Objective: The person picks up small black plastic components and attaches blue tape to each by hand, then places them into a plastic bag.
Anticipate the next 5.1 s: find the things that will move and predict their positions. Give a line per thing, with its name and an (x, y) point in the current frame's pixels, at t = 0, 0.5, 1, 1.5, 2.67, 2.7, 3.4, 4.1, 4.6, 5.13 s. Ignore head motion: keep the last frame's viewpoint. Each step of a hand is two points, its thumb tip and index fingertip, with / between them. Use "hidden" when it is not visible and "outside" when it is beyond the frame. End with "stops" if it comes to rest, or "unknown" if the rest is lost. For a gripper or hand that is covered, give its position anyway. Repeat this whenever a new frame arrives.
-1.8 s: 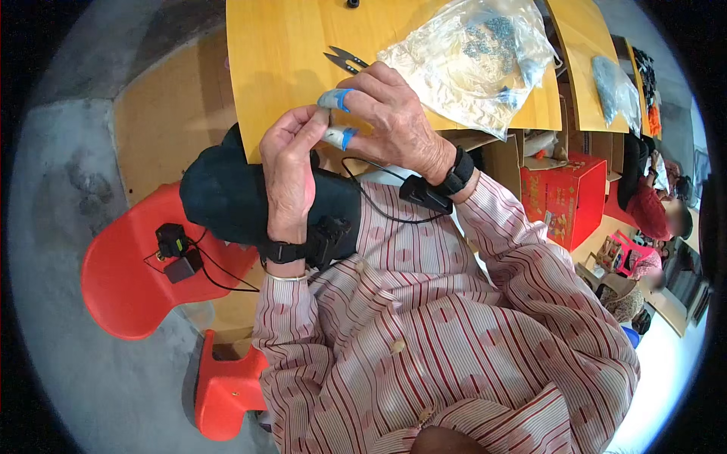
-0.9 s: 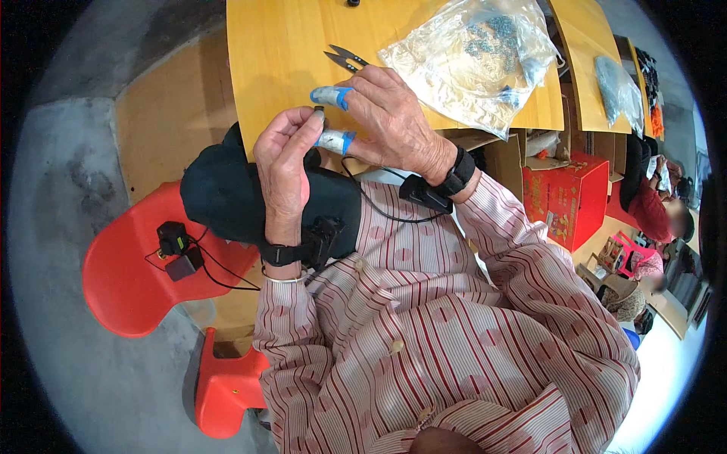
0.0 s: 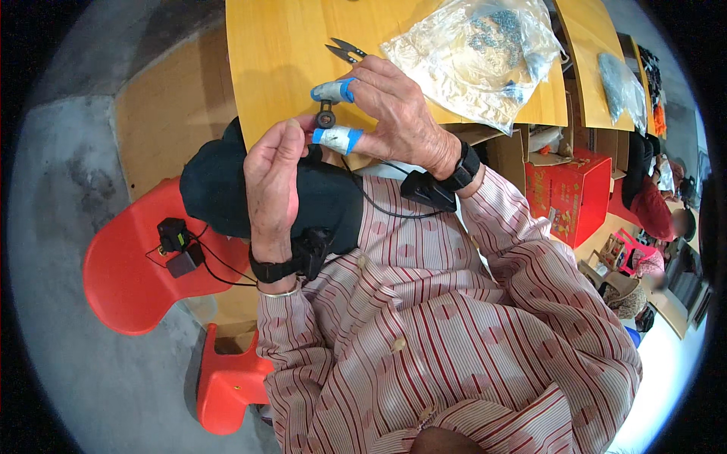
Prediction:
black plastic cord stopper: (326, 117) (320, 126) (319, 131) (317, 137) (319, 150) (319, 149) (310, 151) (323, 158) stops
left hand: (288, 127)/(310, 119) (324, 138)/(317, 127) (323, 136)/(319, 127) (325, 137)/(317, 136) (328, 181)/(291, 109) (328, 179)/(293, 110) (317, 160)/(310, 147) (329, 164)/(317, 150) (329, 158)/(317, 149) (328, 157)/(319, 148)
right hand: (328, 143)/(329, 97) (337, 145)/(324, 103) (342, 151)/(336, 119) (346, 154)/(338, 127) (331, 170)/(339, 128) (331, 170)/(340, 128) (350, 162)/(329, 132) (337, 148)/(319, 125) (337, 142)/(321, 121) (334, 140)/(321, 114)

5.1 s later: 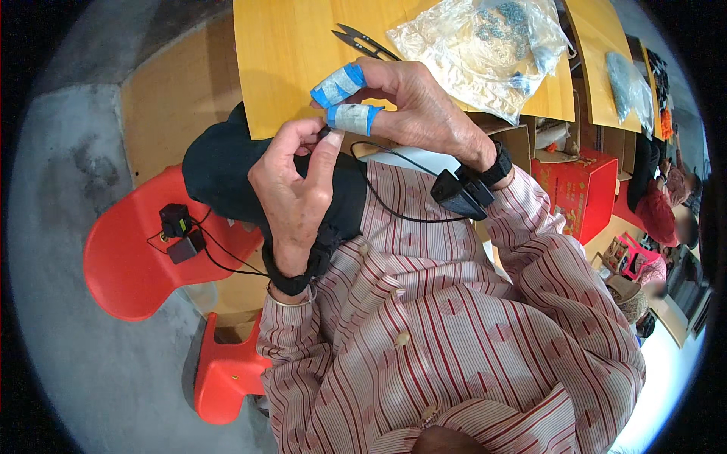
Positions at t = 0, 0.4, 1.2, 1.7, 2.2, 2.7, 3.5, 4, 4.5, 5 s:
black plastic cord stopper: (324, 133) (322, 123) (334, 130) (339, 146) (346, 160) (354, 150) hidden hidden hidden hidden
left hand: (333, 137)/(324, 129) (322, 134)/(324, 123) (329, 140)/(335, 129) (361, 185)/(329, 101) (366, 193)/(341, 120) (371, 180)/(356, 119) (301, 69)/(309, 68) (296, 73)/(307, 70) (301, 66)/(313, 68) (305, 66)/(318, 68)
right hand: (339, 119)/(326, 94) (350, 144)/(326, 95) (352, 156)/(341, 116) (351, 170)/(358, 129) (362, 188)/(363, 138) (367, 174)/(371, 136) (527, 176)/(526, 169) (568, 156)/(570, 148) (422, 10)/outside outside

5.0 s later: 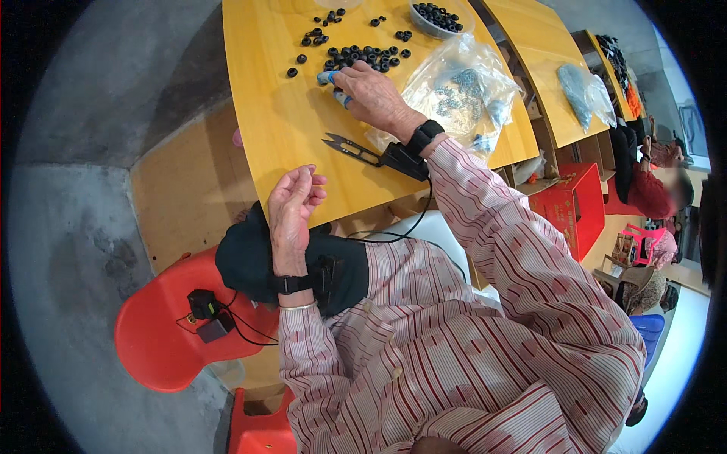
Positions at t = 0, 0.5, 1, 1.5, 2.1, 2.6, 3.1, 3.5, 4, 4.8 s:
round black plastic stopper shell: (324, 83) (323, 112) (310, 177) (307, 178) (311, 181) (307, 180) (306, 179) (306, 179) (304, 178) (323, 184)
left hand: (303, 171)/(312, 169) (299, 169)/(305, 162) (299, 173)/(299, 158) (305, 182)/(304, 169) (309, 183)/(307, 174) (306, 183)/(305, 174) (304, 182)/(303, 173) (303, 182)/(302, 171) (300, 182)/(299, 172) (325, 192)/(323, 176)
right hand: (352, 97)/(337, 83) (335, 129)/(318, 104) (331, 175)/(308, 143) (376, 169)/(366, 153) (463, 128)/(463, 118) (448, 131)/(452, 118) (455, 132)/(455, 122) (449, 124)/(451, 112) (446, 123)/(446, 103) (359, 177)/(343, 158)

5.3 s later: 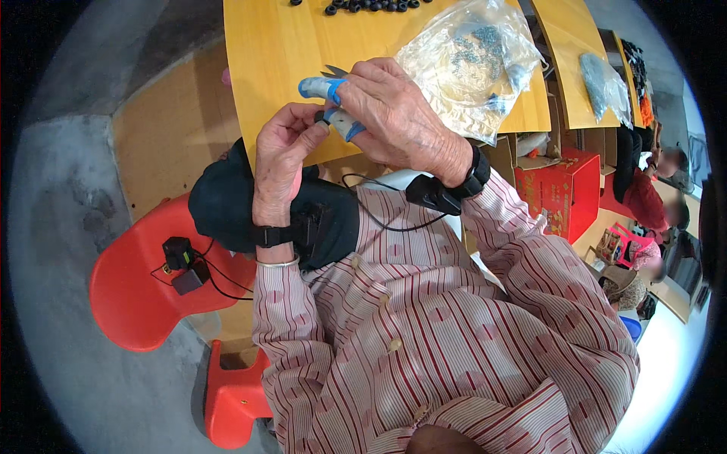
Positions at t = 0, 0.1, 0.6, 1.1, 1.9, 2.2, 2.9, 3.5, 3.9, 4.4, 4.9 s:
left hand: (322, 129)/(320, 112) (321, 127)/(320, 111) (322, 125)/(319, 114) (315, 121)/(313, 109) (311, 121)/(309, 111) (314, 121)/(311, 111) (312, 121)/(310, 112) (312, 120)/(310, 111) stops
right hand: (355, 123)/(336, 101) (354, 123)/(338, 101) (362, 139)/(331, 117) (376, 19)/outside (406, 18)/(402, 4) (379, 23)/(369, 2) outside (345, 7)/outside outside outside (361, 3)/outside

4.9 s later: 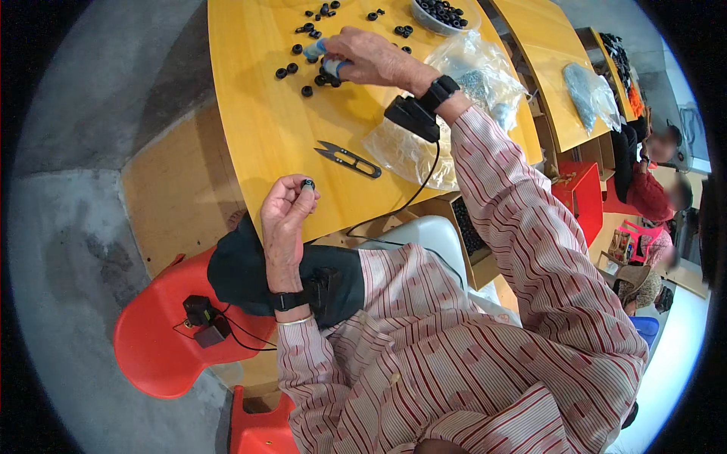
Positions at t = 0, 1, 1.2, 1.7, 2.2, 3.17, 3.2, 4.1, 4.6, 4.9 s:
round black plastic stopper shell: (308, 185) (308, 183) (309, 183) (309, 183) (288, 180) (284, 180) (284, 181) (298, 182) (311, 184) (313, 185)
small metal spring: (309, 183) (309, 181) (310, 181) (310, 180) (289, 177) (284, 177) (284, 178) (298, 179) (312, 182) hidden
small black plastic plunger: hidden hidden hidden hidden (302, 151) (298, 193) (299, 193) (315, 178) (318, 179) (319, 182)
left hand: (308, 190)/(307, 181) (310, 189)/(308, 179) (310, 189)/(308, 180) (310, 187)/(306, 177) (291, 184)/(287, 173) (284, 186)/(279, 174) (285, 186)/(280, 173) (300, 190)/(297, 176) (316, 194)/(309, 179) (319, 195)/(312, 180)
right hand: (343, 66)/(328, 56) (362, 81)/(352, 65) (354, 74)/(335, 64) (348, 78)/(329, 70) (314, 146)/(294, 111) (314, 199)/(307, 179) (313, 201)/(307, 180) (330, 179)/(324, 165) stops

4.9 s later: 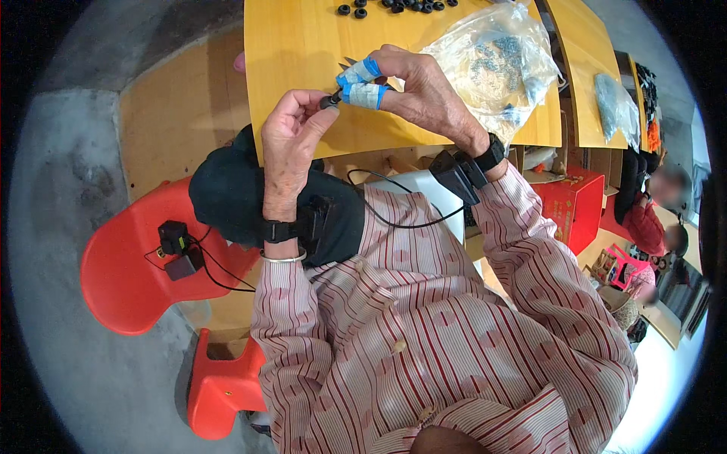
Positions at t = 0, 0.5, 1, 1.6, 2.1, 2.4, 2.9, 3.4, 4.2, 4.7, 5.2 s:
round black plastic stopper shell: (328, 102) (329, 102) (331, 104) (335, 102) (332, 106) (338, 108) (346, 112) (351, 118) (353, 123) (351, 136) (353, 142)
small black plastic plunger: (337, 96) (337, 98) (337, 99) (336, 97) (331, 99) (337, 102) (344, 107) (348, 108) (356, 111) (352, 127) (352, 134)
left hand: (333, 113)/(328, 97) (333, 112)/(327, 98) (336, 112)/(330, 100) (334, 112)/(334, 105) (324, 110)/(334, 105) (330, 114)/(341, 109) (338, 116)/(349, 111) (341, 121)/(351, 113) (308, 116)/(342, 118) (338, 143)/(348, 128) (346, 148)/(346, 139)
right hand: (355, 99)/(349, 80) (353, 100)/(346, 79) (354, 101)/(350, 81) (356, 105)/(349, 80) (365, 119)/(351, 90) (365, 125)/(354, 99) (369, 133)/(355, 103) (370, 139)/(358, 108) (361, 139)/(358, 102) (360, 155)/(359, 118) (364, 157)/(364, 126)

